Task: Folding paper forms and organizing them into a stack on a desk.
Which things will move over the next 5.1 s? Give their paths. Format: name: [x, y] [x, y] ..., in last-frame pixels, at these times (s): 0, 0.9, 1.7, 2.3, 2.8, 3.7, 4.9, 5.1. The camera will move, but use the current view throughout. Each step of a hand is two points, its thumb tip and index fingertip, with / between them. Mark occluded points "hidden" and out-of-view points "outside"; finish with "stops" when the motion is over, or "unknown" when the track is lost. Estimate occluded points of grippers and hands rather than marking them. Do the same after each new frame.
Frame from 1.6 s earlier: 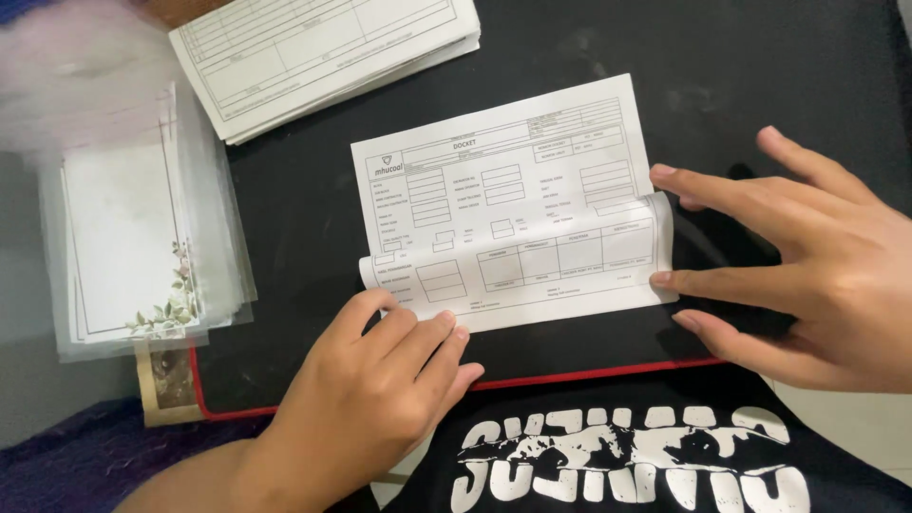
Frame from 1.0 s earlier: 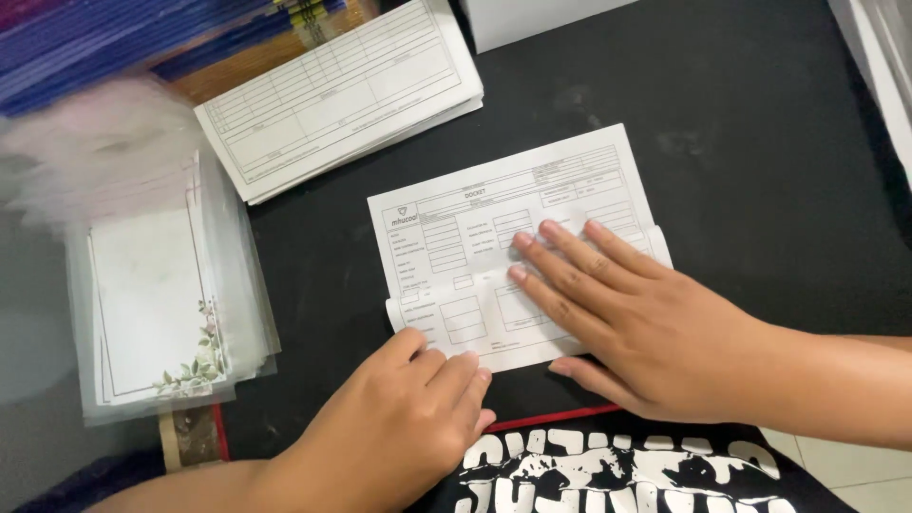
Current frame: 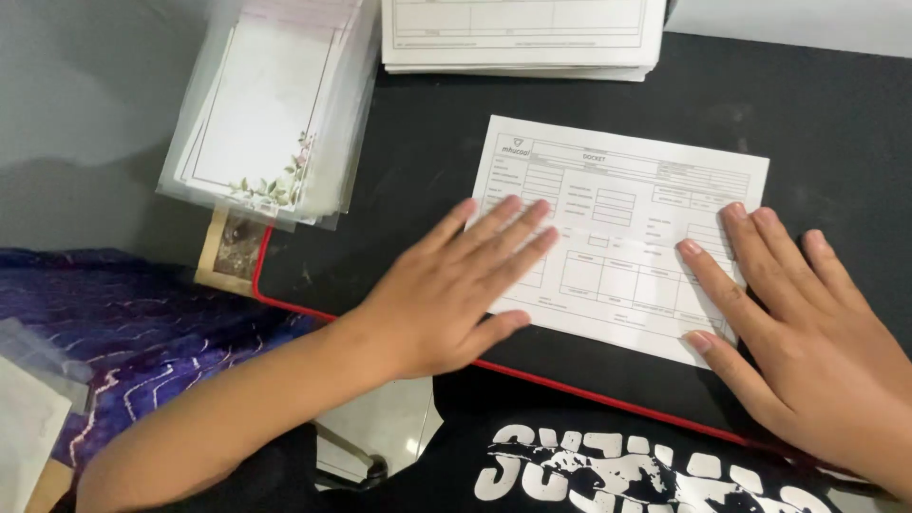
white printed docket form: [613, 239] [618, 243] [655, 237] [642, 244] [646, 208] [646, 190] stops
left hand: [534, 321]/[556, 231] [486, 301]/[492, 270] [491, 289]/[538, 174] [530, 315]/[552, 253] [527, 179]/[524, 189] [576, 242]/[635, 177] [603, 303]/[630, 188] [602, 308]/[628, 187]
right hand: [700, 341]/[688, 245] [680, 386]/[695, 239] [816, 203]/[819, 169] [758, 244]/[783, 204] [754, 256]/[789, 212] [668, 271]/[694, 210] [688, 253]/[719, 185] [707, 246]/[777, 174]

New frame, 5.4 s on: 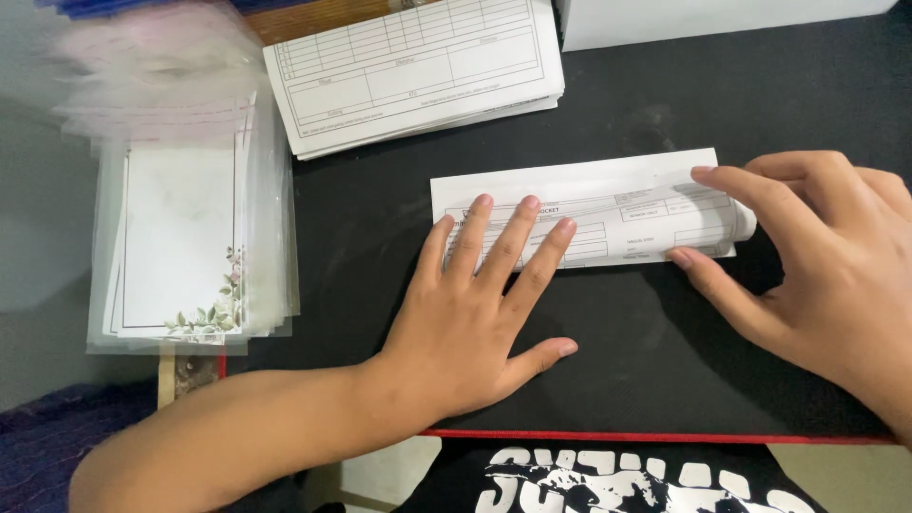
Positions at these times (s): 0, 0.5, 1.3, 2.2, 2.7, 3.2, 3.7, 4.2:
left hand: [578, 346]/[569, 225] [578, 344]/[572, 226] [661, 305]/[632, 183] [661, 315]/[641, 170] [646, 240]/[666, 199] [647, 246]/[666, 216] [646, 238]/[661, 214] [643, 269]/[650, 196]
right hand: [679, 246]/[711, 174] [665, 266]/[685, 202] [649, 271]/[677, 187] [650, 273]/[678, 185] [668, 264]/[677, 189] [686, 253]/[698, 198] [687, 257]/[699, 201] [680, 273]/[715, 203]

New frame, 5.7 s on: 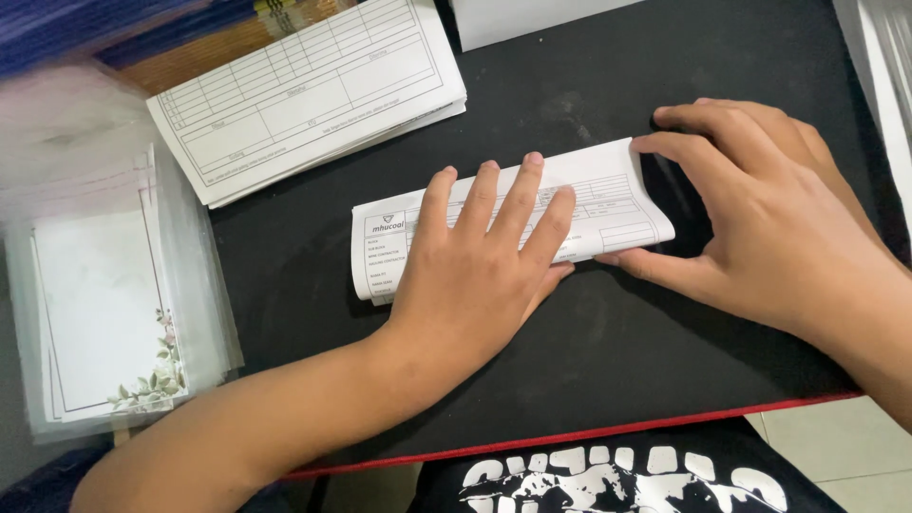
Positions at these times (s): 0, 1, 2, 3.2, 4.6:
left hand: [569, 262]/[560, 189] [568, 261]/[546, 183] [571, 262]/[545, 176] [568, 262]/[541, 172] [462, 284]/[418, 224]
right hand: [617, 259]/[648, 144] [611, 259]/[640, 141] [618, 264]/[656, 125] [615, 261]/[642, 127] [584, 270]/[555, 214]

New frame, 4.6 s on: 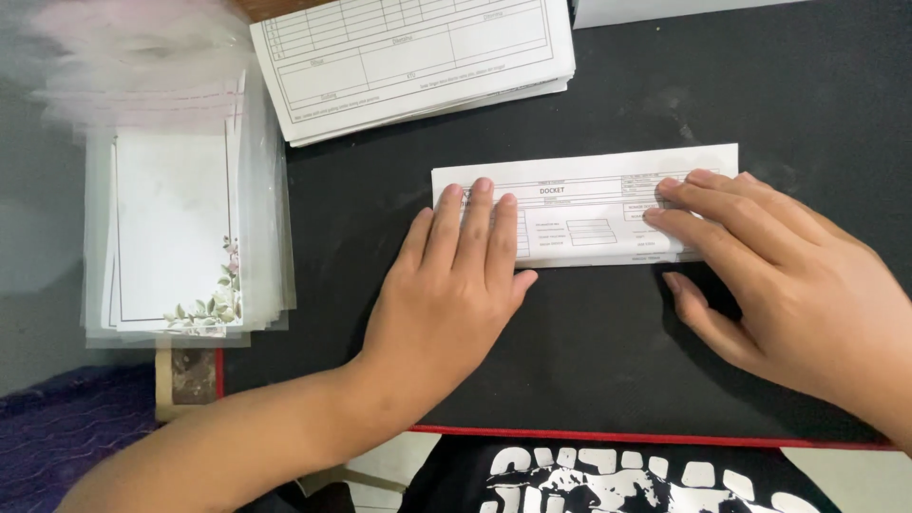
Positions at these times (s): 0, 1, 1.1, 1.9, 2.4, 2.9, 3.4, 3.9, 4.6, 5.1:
white printed docket form: [587, 209] [580, 210] [580, 210] [582, 209] [582, 209] [582, 210] [580, 211] [580, 202] [610, 302] [552, 342]
left hand: [532, 270]/[508, 201] [524, 268]/[485, 161] [517, 271]/[469, 146] [506, 265]/[480, 194] [512, 248]/[528, 224] [496, 239]/[517, 236] [498, 239]/[489, 265] [485, 227]/[473, 268] [497, 307]/[447, 297] [433, 320]/[385, 322]
right hand: [672, 278]/[655, 215] [671, 274]/[653, 215] [673, 281]/[653, 218] [668, 281]/[657, 218] [667, 277]/[653, 216] [676, 253]/[657, 220] [680, 272]/[663, 235] [684, 249]/[688, 229] [759, 265]/[749, 252] [735, 300]/[721, 292]

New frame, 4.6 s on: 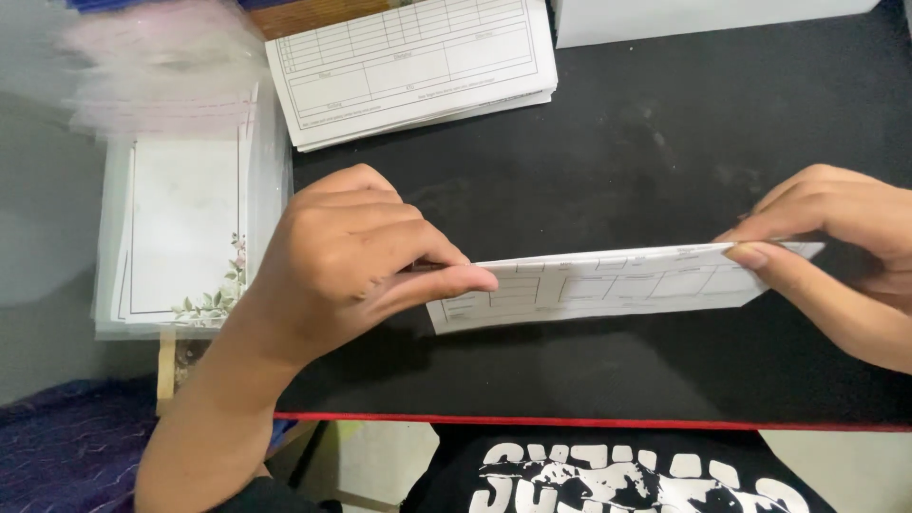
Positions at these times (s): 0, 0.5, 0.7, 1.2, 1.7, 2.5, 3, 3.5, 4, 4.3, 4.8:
white printed docket form: [598, 284] [546, 320] [553, 322] [544, 315] [553, 323] [549, 287] [543, 213] [519, 227] [543, 206] [560, 180] [431, 113]
left hand: [495, 283]/[450, 274] [437, 295]/[392, 298] [440, 296]/[407, 309] [521, 281]/[495, 278] [539, 316]/[487, 312] [510, 288]/[470, 279] [395, 227]/[367, 228] [361, 225]/[312, 225] [347, 191]/[325, 182] [353, 171]/[336, 176] [321, 104]/[260, 32]
right hand: [734, 253]/[725, 242] [714, 284]/[701, 280] [712, 280]/[707, 274] [672, 285]/[675, 281] [586, 320]/[578, 296] [619, 281]/[612, 266] [706, 177]/[701, 182] [712, 184]/[703, 197] [741, 129]/[733, 154] [764, 108]/[750, 129] [608, 267]/[597, 157]

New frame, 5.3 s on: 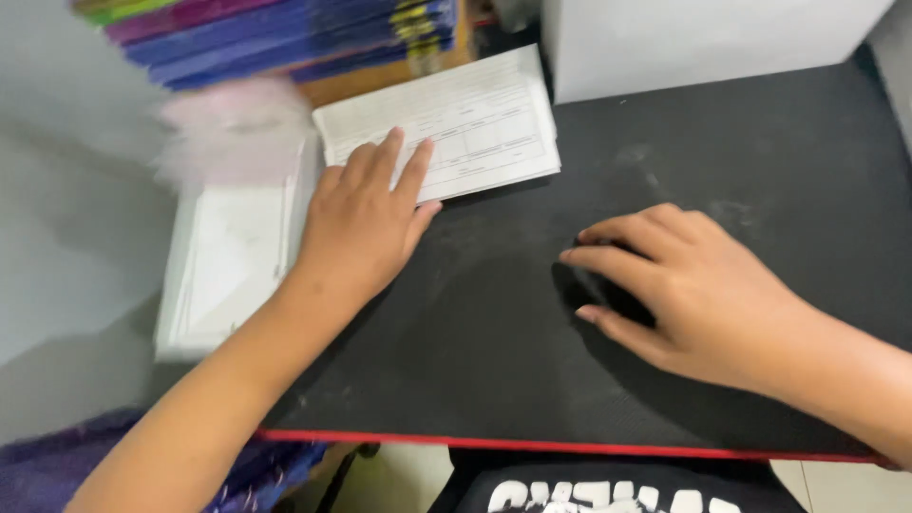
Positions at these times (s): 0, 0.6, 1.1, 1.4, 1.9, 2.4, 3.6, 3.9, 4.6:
white printed docket form: [449, 150] [439, 125] [431, 135] [430, 128] [435, 123] [439, 126] [430, 133] stops
left hand: [434, 204]/[424, 144] [509, 169]/[503, 78] [521, 151]/[513, 84] [528, 153]/[527, 73] [451, 228]/[425, 131] [436, 194]/[433, 135] [584, 340]/[598, 246] [566, 380]/[596, 266] [547, 423]/[591, 267]
right hand: [584, 316]/[566, 258] [584, 316]/[571, 264] [583, 315]/[569, 264] [582, 316]/[568, 266] [585, 323]/[570, 268] [584, 327]/[567, 270] [563, 418]/[544, 300] [572, 438]/[534, 308] [572, 435]/[532, 312]

